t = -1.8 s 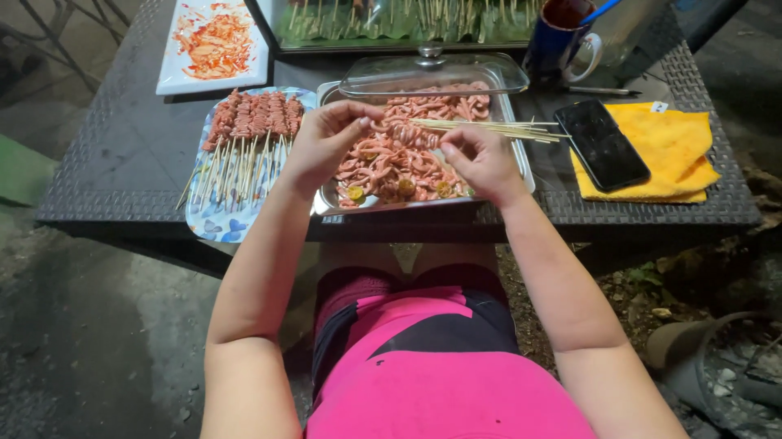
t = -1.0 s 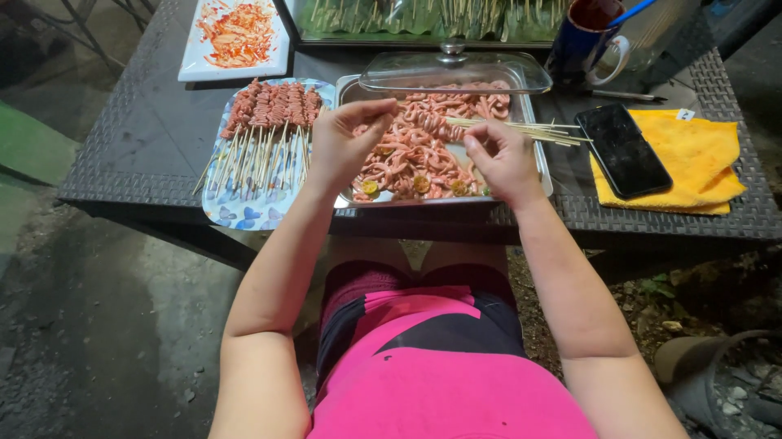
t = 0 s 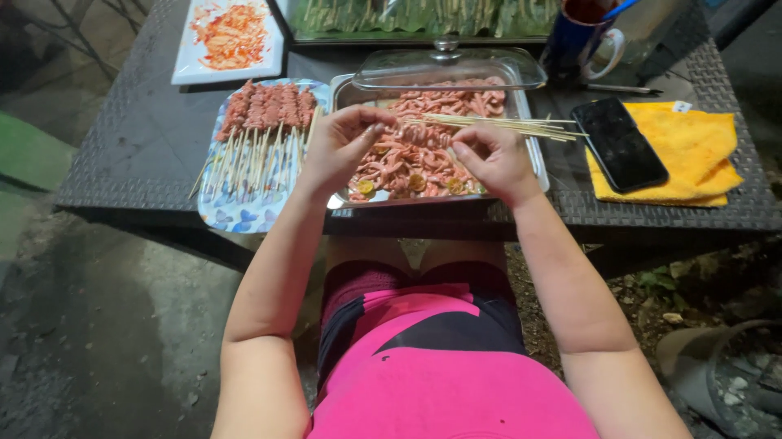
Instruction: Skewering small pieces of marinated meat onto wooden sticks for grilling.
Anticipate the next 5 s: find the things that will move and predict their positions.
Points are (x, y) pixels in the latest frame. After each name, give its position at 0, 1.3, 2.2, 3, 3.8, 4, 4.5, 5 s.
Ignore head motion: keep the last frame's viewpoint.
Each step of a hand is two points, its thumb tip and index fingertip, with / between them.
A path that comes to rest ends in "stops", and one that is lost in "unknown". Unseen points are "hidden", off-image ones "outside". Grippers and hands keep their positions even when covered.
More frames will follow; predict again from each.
wooden skewer threaded with meat: (430, 138) (445, 118) (443, 119) (449, 110) (360, 85) (264, 89) (243, 117) (251, 119)
left hand: (385, 125)/(394, 114) (378, 100)/(381, 75) (427, 107)/(416, 85) (446, 133)/(432, 87) (375, 158)/(380, 147) (271, 147)/(269, 141) (233, 152)/(236, 152) (335, 132)/(340, 140)
right hand: (449, 145)/(446, 143) (461, 130)/(457, 128) (457, 133)/(454, 130) (469, 126)/(467, 122) (381, 131)/(375, 104) (437, 126)/(439, 89) (507, 105)/(509, 88) (488, 128)/(489, 124)

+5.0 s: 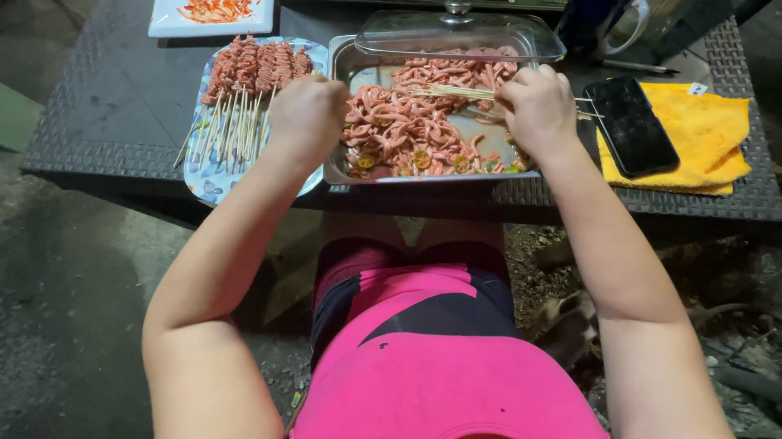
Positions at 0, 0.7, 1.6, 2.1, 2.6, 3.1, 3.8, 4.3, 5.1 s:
thin wooden skewer: hidden (503, 98) (456, 84) (460, 85) (452, 89) (451, 94) (446, 96) (440, 101) (438, 103)
strip of pink marinated meat: hidden hidden hidden (399, 132) (390, 88) (383, 90) (376, 87) (375, 88) (381, 86)
left hand: (336, 100)/(341, 108) (386, 104)/(385, 106) (407, 97)/(400, 102) (415, 148)/(413, 141) (384, 87)/(381, 78) (378, 86)/(364, 79) (384, 89)/(373, 80) (378, 84)/(365, 79) (385, 83)/(380, 70)
right hand: (499, 102)/(499, 98) (513, 90)/(512, 92) (484, 103)/(482, 104) (485, 104)/(483, 106) (478, 108)/(477, 110) (476, 107)/(471, 104) (470, 113)/(463, 106) (463, 119)/(457, 113) (464, 121)/(455, 113)

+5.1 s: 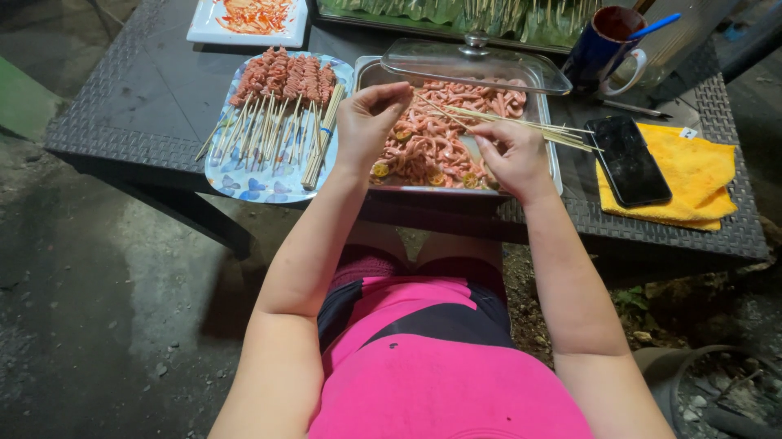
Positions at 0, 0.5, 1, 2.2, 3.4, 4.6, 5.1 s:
strip of pink marinated meat: (407, 100) (415, 106) stops
left hand: (412, 97)/(407, 86) (419, 113)/(419, 93) (413, 104)/(411, 96) (415, 116)/(418, 91) (416, 105)/(417, 96) (409, 99)/(408, 84) (418, 103)/(417, 89)

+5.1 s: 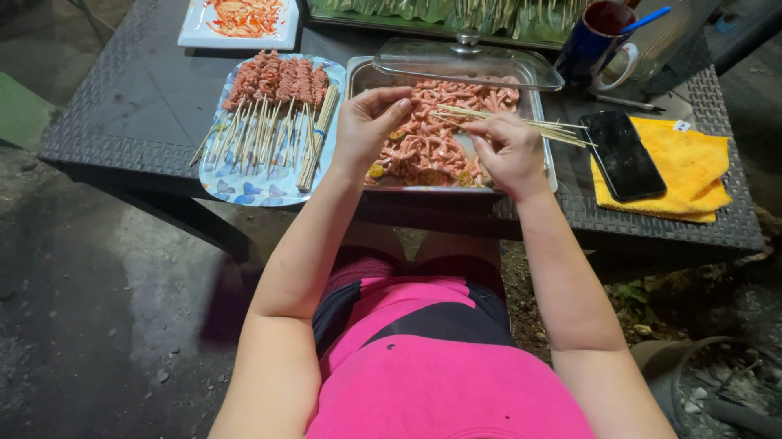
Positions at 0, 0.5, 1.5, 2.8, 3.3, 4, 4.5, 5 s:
left hand: (410, 103)/(409, 88) (404, 101)/(405, 86) (411, 112)/(424, 90) (428, 127)/(409, 94) (422, 113)/(414, 90) (409, 108)/(408, 100) stops

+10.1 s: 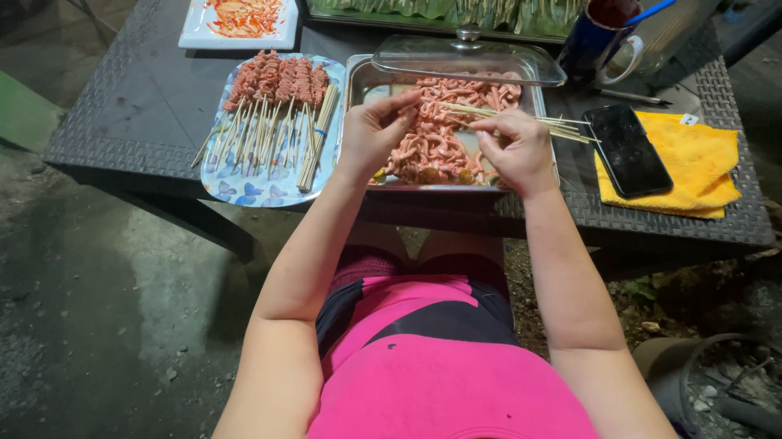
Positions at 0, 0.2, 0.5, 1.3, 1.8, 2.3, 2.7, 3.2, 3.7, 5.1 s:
thin wooden skewer: (455, 121) (454, 120) (454, 120) (456, 118) (456, 119) (453, 121) (450, 119) (434, 104) (437, 101) (448, 104)
strip of pink marinated meat: (424, 110) (423, 108) (422, 108) (431, 106) (424, 106) (422, 112) (422, 112) (401, 88) (431, 99) (436, 99)
left hand: (417, 112)/(420, 93) (410, 103)/(413, 86) (410, 104)/(410, 92) (421, 113)/(431, 95) (412, 105)/(400, 86) (411, 105)/(407, 96) (412, 107)/(410, 100) (395, 77)/(396, 74) (417, 97)/(421, 87) (408, 90)/(404, 89)
right hand: (480, 135)/(473, 128) (480, 136)/(473, 128) (480, 134)/(472, 128) (478, 130)/(470, 123) (477, 132)/(471, 125) (474, 133)/(468, 127) (469, 129)/(463, 123) (451, 117)/(445, 109) (457, 113)/(450, 111) (479, 122)/(474, 123)

